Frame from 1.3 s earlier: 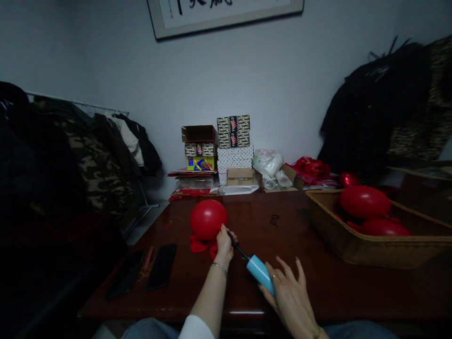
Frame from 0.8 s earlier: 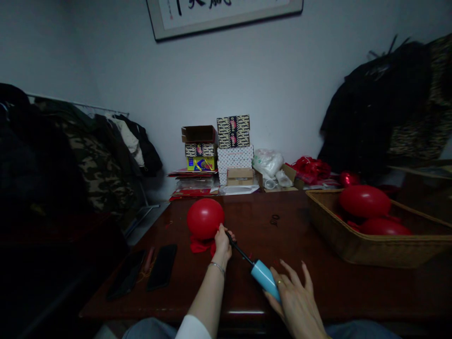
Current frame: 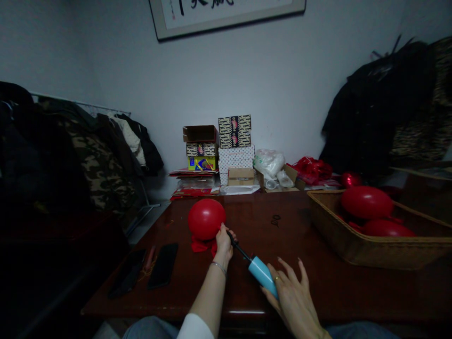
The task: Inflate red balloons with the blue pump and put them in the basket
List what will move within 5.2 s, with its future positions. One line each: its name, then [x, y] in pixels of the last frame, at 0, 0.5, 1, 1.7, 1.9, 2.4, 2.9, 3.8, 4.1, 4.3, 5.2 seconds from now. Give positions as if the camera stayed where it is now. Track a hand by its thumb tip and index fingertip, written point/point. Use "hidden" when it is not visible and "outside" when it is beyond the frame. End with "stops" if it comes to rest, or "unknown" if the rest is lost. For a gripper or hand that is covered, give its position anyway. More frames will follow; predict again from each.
blue hand pump with black nozzle: [266, 278] [267, 282] [251, 266] [268, 285] [257, 272] [257, 274] [269, 286] [269, 286] [270, 287] [258, 274] [268, 285]
right hand: [266, 285]/[267, 266] [266, 288]/[268, 270] [250, 269]/[254, 255] [267, 291]/[268, 271] [257, 276]/[259, 260] [257, 279]/[259, 262] [267, 291]/[268, 271] [267, 294]/[268, 273] [267, 293]/[268, 274] [258, 277]/[259, 262] [268, 294]/[268, 273]

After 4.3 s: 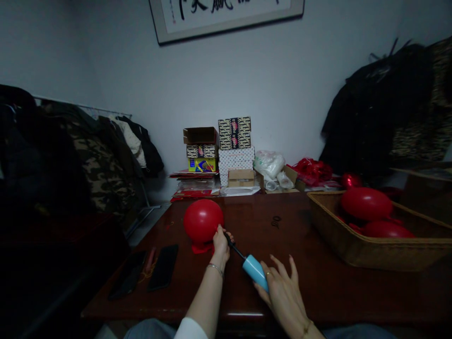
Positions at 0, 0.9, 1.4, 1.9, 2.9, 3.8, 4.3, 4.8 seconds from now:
blue hand pump with black nozzle: [258, 276] [269, 287] [251, 267] [258, 275] [249, 266] [264, 280] [250, 265] [269, 286]
right hand: [258, 279]/[260, 264] [269, 296]/[268, 275] [250, 270]/[253, 256] [257, 281]/[259, 263] [249, 270]/[251, 255] [262, 287]/[263, 269] [249, 269]/[252, 255] [267, 293]/[267, 272]

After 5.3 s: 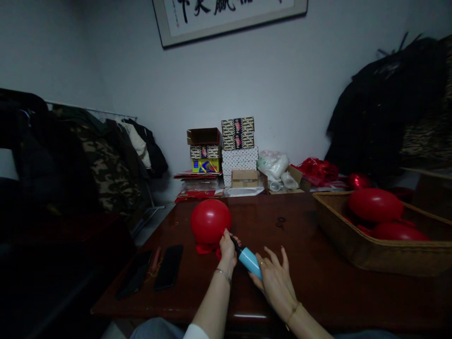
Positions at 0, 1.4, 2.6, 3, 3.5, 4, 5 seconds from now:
red balloon: [210, 221] [200, 228] [210, 226] [214, 226] [229, 218] [265, 232] [239, 272]
blue hand pump with black nozzle: [254, 266] [279, 283] [314, 262] [319, 268] stops
left hand: [226, 226]/[230, 235] [225, 233]/[228, 236] [229, 239]/[231, 245] [231, 238]/[233, 245] [241, 237]/[242, 247] [249, 259]/[249, 267] [233, 246]/[238, 237]
right hand: [253, 270]/[256, 256] [277, 290]/[277, 270] [309, 265]/[318, 252] [284, 257]/[287, 240] [258, 248]/[254, 230] [243, 252]/[238, 240] [239, 263]/[244, 228]

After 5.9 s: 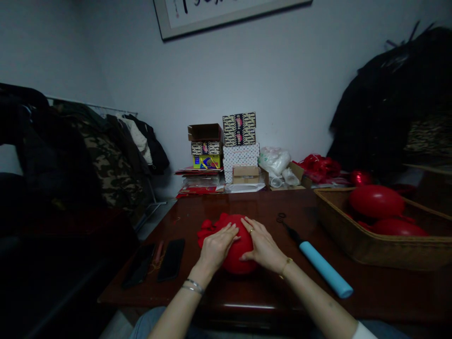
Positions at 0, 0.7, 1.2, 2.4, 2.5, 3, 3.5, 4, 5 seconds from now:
red balloon: [238, 245] [237, 242] [240, 260] [239, 255] [239, 255] [240, 256] [242, 256] [243, 258] [245, 259]
right hand: [242, 257]/[243, 220] [233, 247]/[241, 216] [232, 257]/[240, 223] [275, 252]/[272, 248] [276, 263]/[272, 257] [271, 272]/[267, 273] [261, 231]/[258, 231] [249, 228]/[246, 228] [252, 237]/[250, 241]

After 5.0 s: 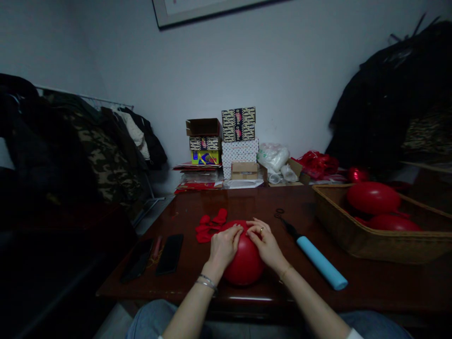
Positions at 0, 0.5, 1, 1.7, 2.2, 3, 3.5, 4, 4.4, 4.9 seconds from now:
left hand: [239, 232]/[243, 228] [241, 234]/[244, 231] [244, 236]/[248, 232] [240, 235]/[244, 231] [238, 231]/[239, 232] [231, 226]/[232, 227] [236, 237]/[236, 234] [236, 239]/[236, 240] [233, 233]/[232, 235] [231, 244]/[221, 254]
right hand: [250, 232]/[248, 236] [248, 232]/[243, 226] [251, 229]/[245, 221] [244, 234]/[246, 219] [238, 239]/[238, 223] [237, 237]/[232, 237] [233, 240]/[232, 243] [233, 243]/[231, 243] [234, 242]/[230, 242] [235, 239]/[233, 239]

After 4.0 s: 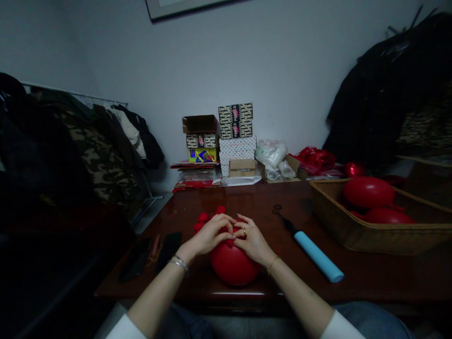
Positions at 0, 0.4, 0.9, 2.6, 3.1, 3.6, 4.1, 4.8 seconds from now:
left hand: [233, 236]/[233, 237] [230, 230]/[229, 232] [228, 241]/[219, 252] [232, 230]/[233, 229] [234, 233]/[239, 224] [235, 236]/[241, 226] [228, 234]/[236, 235] [231, 228]/[231, 222]
right hand: [231, 240]/[229, 240] [232, 239]/[228, 239] [232, 236]/[230, 236] [242, 229]/[235, 227] [236, 231]/[229, 226] [239, 232]/[234, 230] [241, 244]/[248, 248] [234, 226]/[234, 217]

